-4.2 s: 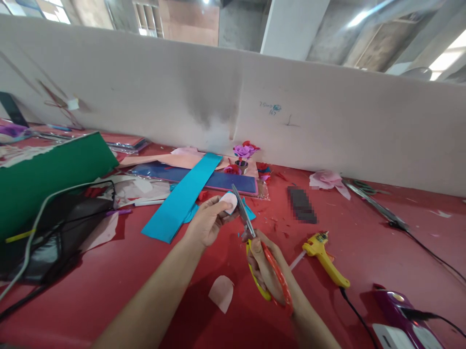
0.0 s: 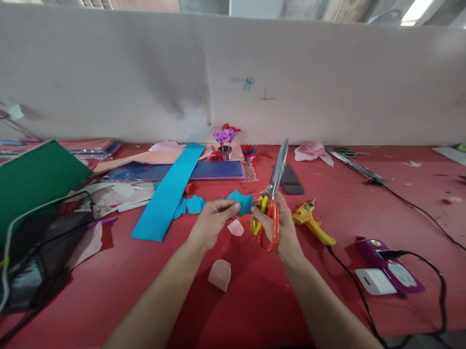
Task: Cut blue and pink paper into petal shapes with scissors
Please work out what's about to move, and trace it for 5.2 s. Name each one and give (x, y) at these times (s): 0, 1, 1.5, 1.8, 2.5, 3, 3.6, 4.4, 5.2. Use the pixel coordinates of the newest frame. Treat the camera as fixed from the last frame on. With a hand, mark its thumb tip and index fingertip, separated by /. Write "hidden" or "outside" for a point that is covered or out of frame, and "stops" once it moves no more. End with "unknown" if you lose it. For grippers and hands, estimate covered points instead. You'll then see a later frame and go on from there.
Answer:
scissors with red and yellow handles: (272, 196) (263, 202) (265, 202) (260, 204) (257, 204) (268, 201) stops
right hand: (252, 209)/(262, 196) (250, 208)/(254, 197) (251, 207)/(257, 199) (250, 210)/(255, 201) (245, 215)/(249, 207) (251, 206)/(259, 200) (250, 209)/(263, 199) (247, 211)/(257, 199) (248, 210)/(257, 200)

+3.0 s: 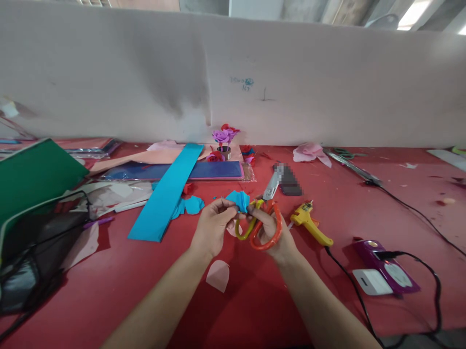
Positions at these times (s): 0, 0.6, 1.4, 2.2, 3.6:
scissors with red and yellow handles: (267, 202) (270, 200) (267, 198) (267, 199) (286, 187)
blue paper petal stack: (242, 203) (241, 204) (239, 211) (240, 210) (221, 194)
folded blue paper square: (232, 197) (232, 197) (232, 197) (232, 197) (265, 189)
left hand: (241, 208)/(235, 208) (242, 204)/(236, 198) (242, 212)/(240, 209) (241, 211)/(237, 209) (221, 195)/(218, 193)
right hand: (250, 207)/(258, 200) (249, 209)/(261, 200) (246, 212)/(256, 199) (246, 211)/(256, 201) (270, 190)/(281, 184)

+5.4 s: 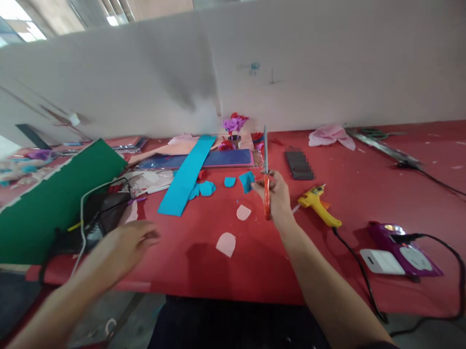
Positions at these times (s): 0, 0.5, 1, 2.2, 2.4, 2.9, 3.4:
scissors with red and yellow handles: (267, 177) (268, 173) (262, 177) (256, 180) (255, 180) (261, 177) (264, 176)
small pink paper petal: (243, 212) (243, 212) (243, 212) (240, 193) (240, 192) (242, 189) (243, 186)
left hand: (178, 227)/(180, 227) (245, 183)/(241, 190) (239, 185)/(236, 192) (235, 186)/(236, 187) (234, 186)/(236, 186) (238, 187)/(237, 178) (243, 190)/(242, 183)
right hand: (252, 184)/(261, 174) (252, 182)/(262, 171) (246, 187)/(256, 176) (241, 191)/(250, 179) (241, 191)/(249, 179) (244, 189)/(256, 178) (246, 187)/(257, 177)

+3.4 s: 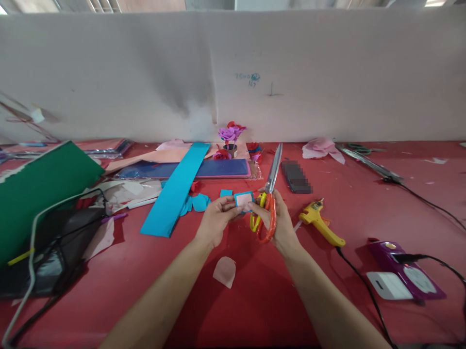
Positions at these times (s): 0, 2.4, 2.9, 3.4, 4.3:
scissors with red and yellow handles: (269, 192) (236, 216) (234, 215) (233, 215) (258, 198)
small pink paper petal: (244, 202) (208, 186) (207, 186) (207, 186) (236, 216)
folded blue paper square: (243, 197) (207, 185) (205, 186) (205, 186) (236, 213)
left hand: (246, 207)/(243, 199) (209, 186)/(206, 191) (207, 183)/(202, 192) (206, 183)/(203, 186) (239, 213)/(236, 215)
right hand: (250, 205)/(261, 193) (231, 223)/(227, 217) unknown

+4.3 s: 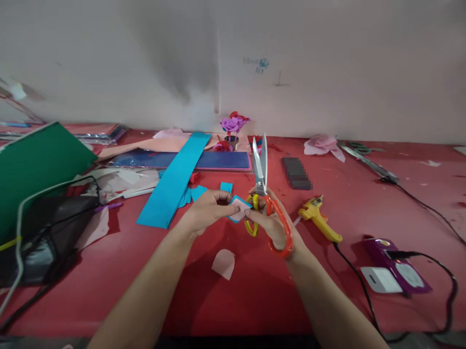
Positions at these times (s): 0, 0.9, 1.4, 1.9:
scissors with red and yellow handles: (262, 192) hidden hidden (241, 209)
small pink paper petal: (238, 209) (213, 179) stops
folded blue paper square: (239, 207) (207, 178) stops
left hand: (242, 206)/(238, 208) (218, 178)/(216, 178) stops

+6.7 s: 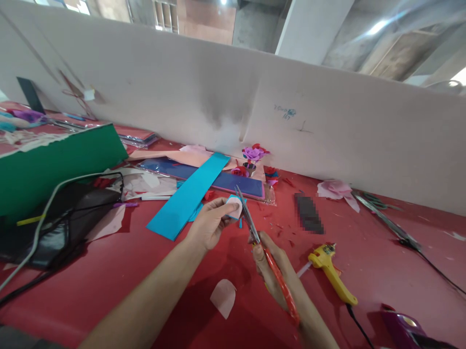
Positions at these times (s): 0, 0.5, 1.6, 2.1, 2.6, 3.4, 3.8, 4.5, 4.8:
scissors with red and yellow handles: (256, 238) (258, 239) (260, 241) (259, 241) (258, 242) (256, 242) (273, 232) (264, 240) (259, 231)
small pink paper petal: (234, 207) (233, 206) (230, 206) (232, 211) (232, 209) (225, 201) (228, 203) stops

